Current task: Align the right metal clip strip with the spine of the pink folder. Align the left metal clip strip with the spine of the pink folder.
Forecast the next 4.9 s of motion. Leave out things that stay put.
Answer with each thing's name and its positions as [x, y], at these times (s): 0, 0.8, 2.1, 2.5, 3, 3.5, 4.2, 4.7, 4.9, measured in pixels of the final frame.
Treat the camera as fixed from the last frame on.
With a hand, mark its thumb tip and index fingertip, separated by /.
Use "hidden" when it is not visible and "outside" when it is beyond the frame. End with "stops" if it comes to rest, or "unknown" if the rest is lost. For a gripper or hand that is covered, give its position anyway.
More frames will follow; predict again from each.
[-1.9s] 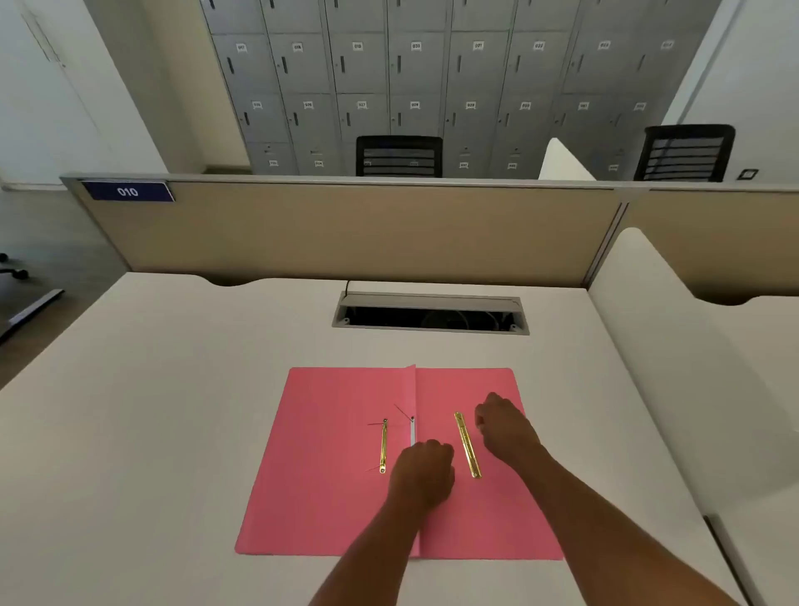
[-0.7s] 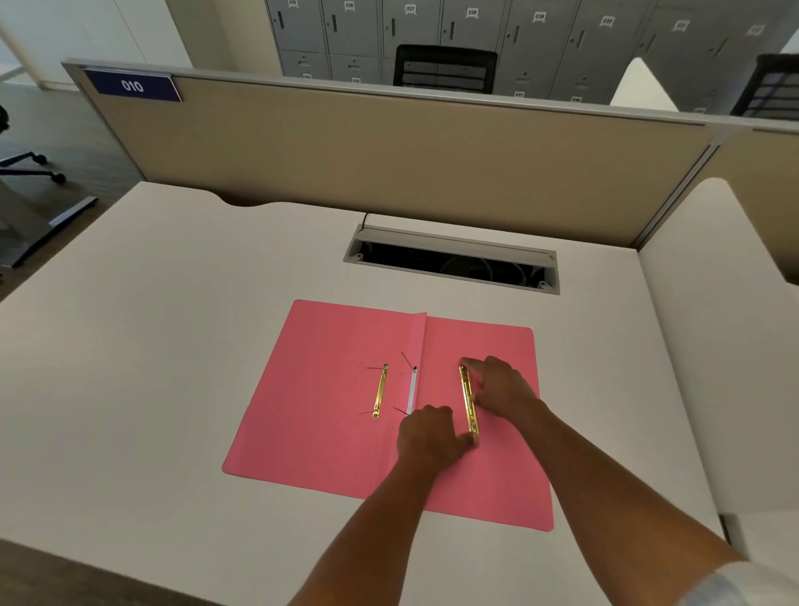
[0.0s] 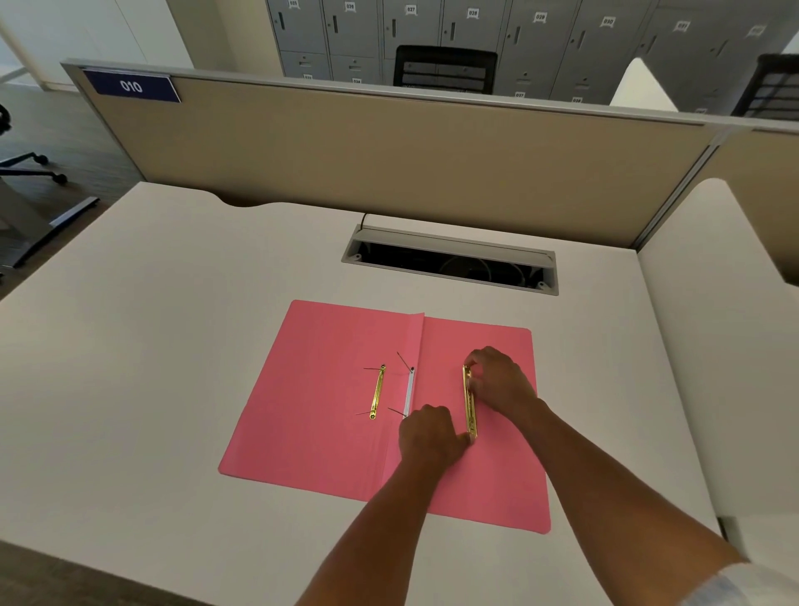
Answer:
long gold metal clip strip: [469, 402] [466, 405] [414, 371] [381, 370] [385, 382] [379, 383] [383, 384] [387, 388] [389, 392]
left hand: [471, 435]/[438, 426] [471, 434]/[439, 428] [400, 355]/[403, 361] [379, 367]/[381, 374] [379, 379]/[383, 386] [375, 381]/[380, 385] [381, 381]/[384, 388] [385, 386]/[386, 392] [385, 388]/[387, 395]
right hand: [470, 382]/[467, 368] [455, 397]/[456, 371] [423, 341]/[427, 326] [394, 339]/[397, 331] [420, 415]/[409, 404] [399, 416]/[393, 417] [398, 414]/[393, 416] [410, 383]/[407, 372] [396, 366]/[393, 356]

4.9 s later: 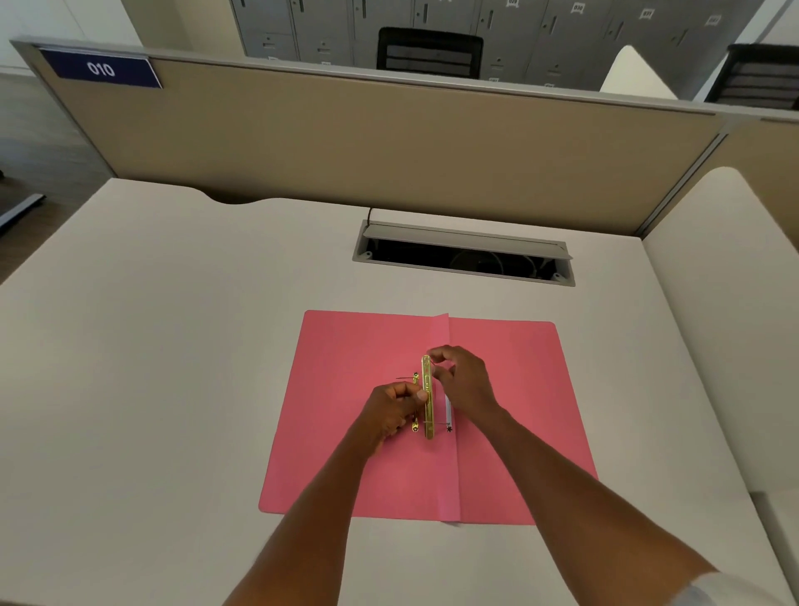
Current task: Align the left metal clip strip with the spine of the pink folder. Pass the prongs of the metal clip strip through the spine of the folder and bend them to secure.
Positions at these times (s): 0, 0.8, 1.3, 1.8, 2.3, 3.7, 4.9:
long gold metal clip strip: [428, 396] [430, 395] [436, 396] [444, 397] [449, 402] stops
left hand: [425, 393]/[427, 400] [427, 392]/[429, 399] [433, 393]/[432, 400] [435, 400]/[432, 403] [436, 396]/[429, 408] [452, 388]/[420, 394] [448, 390]/[418, 392]
right hand: [433, 369]/[427, 358] [438, 378]/[434, 356] [440, 393]/[441, 400] [448, 393]/[449, 404] [453, 398]/[455, 407] [446, 375]/[443, 372] [450, 368]/[453, 370]

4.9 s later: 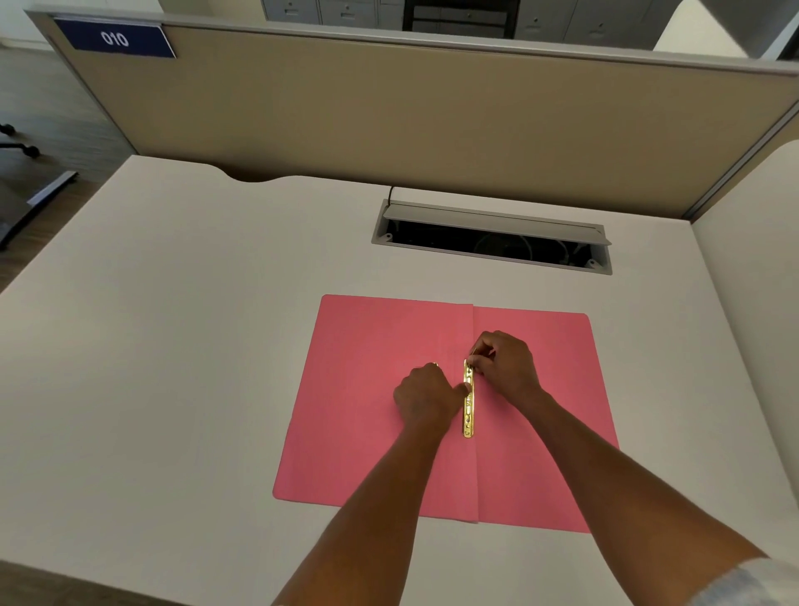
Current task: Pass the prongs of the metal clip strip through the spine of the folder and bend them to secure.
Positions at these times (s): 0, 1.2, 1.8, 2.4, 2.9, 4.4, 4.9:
left hand: [467, 384]/[436, 385] [467, 385]/[439, 386] [468, 385]/[439, 387] [468, 385]/[438, 387] [467, 385]/[438, 387] [464, 424]/[439, 391] [465, 424]/[439, 387]
right hand: [470, 361]/[474, 363] [474, 357]/[472, 353] [485, 397]/[484, 398] [481, 436]/[472, 434] [471, 435]/[458, 430] [479, 444]/[468, 432] [488, 445]/[476, 435]

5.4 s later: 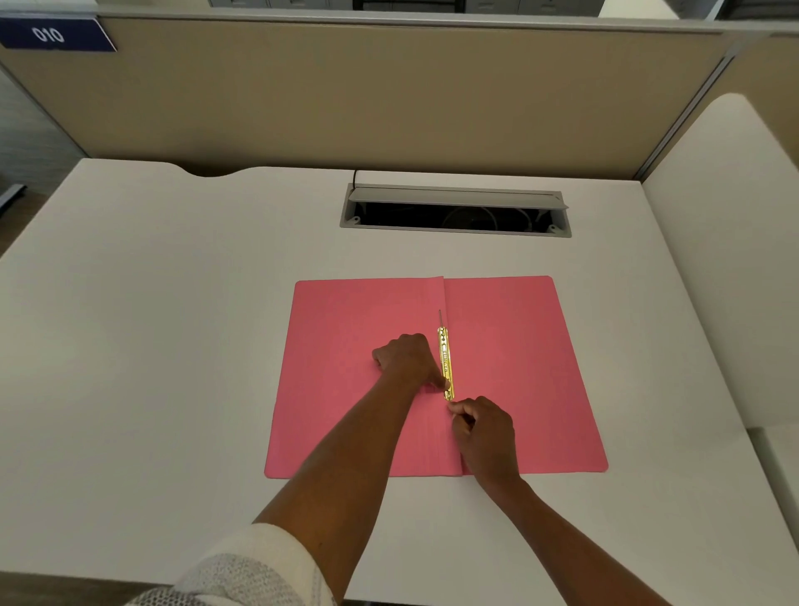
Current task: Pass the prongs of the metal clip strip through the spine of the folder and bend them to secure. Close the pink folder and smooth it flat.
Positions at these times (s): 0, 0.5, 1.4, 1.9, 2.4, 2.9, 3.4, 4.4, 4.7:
pink paper folder: [432, 374] [432, 374] [432, 374] [432, 374] [432, 374] [441, 371] [490, 371] [541, 364] [535, 364]
left hand: [444, 387]/[417, 358] [440, 389]/[417, 361] [434, 373]/[419, 369] [326, 362]/[297, 355] [301, 342]/[278, 346] [306, 305]/[303, 311] [436, 277]/[428, 238] [618, 343]/[586, 273] [624, 362]/[597, 291]
right hand: [457, 415]/[451, 405] [483, 385]/[485, 366] [488, 370]/[508, 337] [488, 370]/[508, 338] [489, 370]/[509, 338] [490, 371]/[509, 338] [489, 370]/[511, 336] [571, 370]/[589, 335] [582, 372]/[599, 335]

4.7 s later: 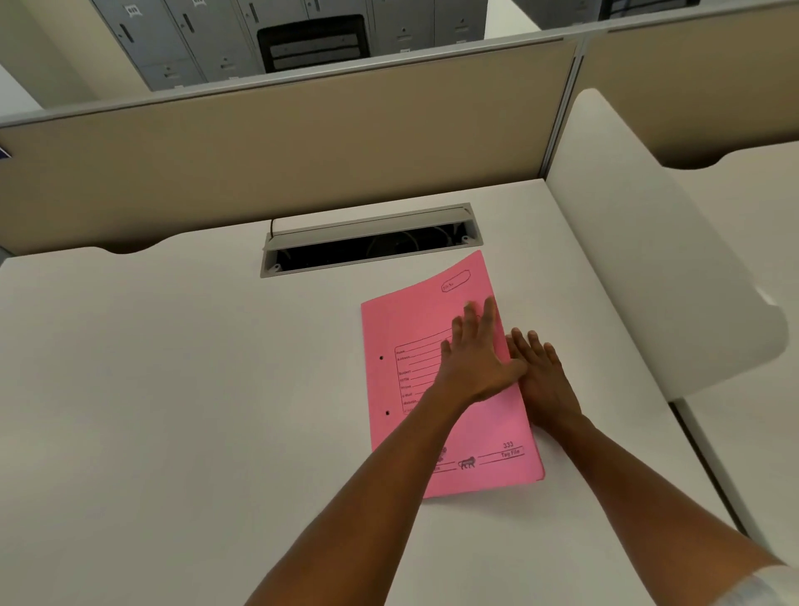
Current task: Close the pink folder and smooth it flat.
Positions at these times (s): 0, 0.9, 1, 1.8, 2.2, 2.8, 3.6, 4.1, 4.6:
pink paper folder: [443, 381] [440, 391] [440, 391] [438, 393] [401, 396] [296, 396] [206, 350] [204, 321] [205, 305]
left hand: [523, 363]/[488, 298] [501, 400]/[482, 344] [485, 387]/[462, 340] [383, 382]/[366, 387] [339, 387]/[331, 383] [233, 392]/[229, 388] [184, 400]/[147, 371] [171, 364]/[143, 341] [176, 348]/[149, 327]
right hand: [502, 377]/[513, 337] [516, 363]/[521, 344] [507, 359]/[518, 347] [487, 369]/[505, 360] [453, 364]/[478, 352] [348, 365]/[356, 348] [254, 326]/[264, 301] [250, 299]/[262, 274] [245, 288]/[254, 272]

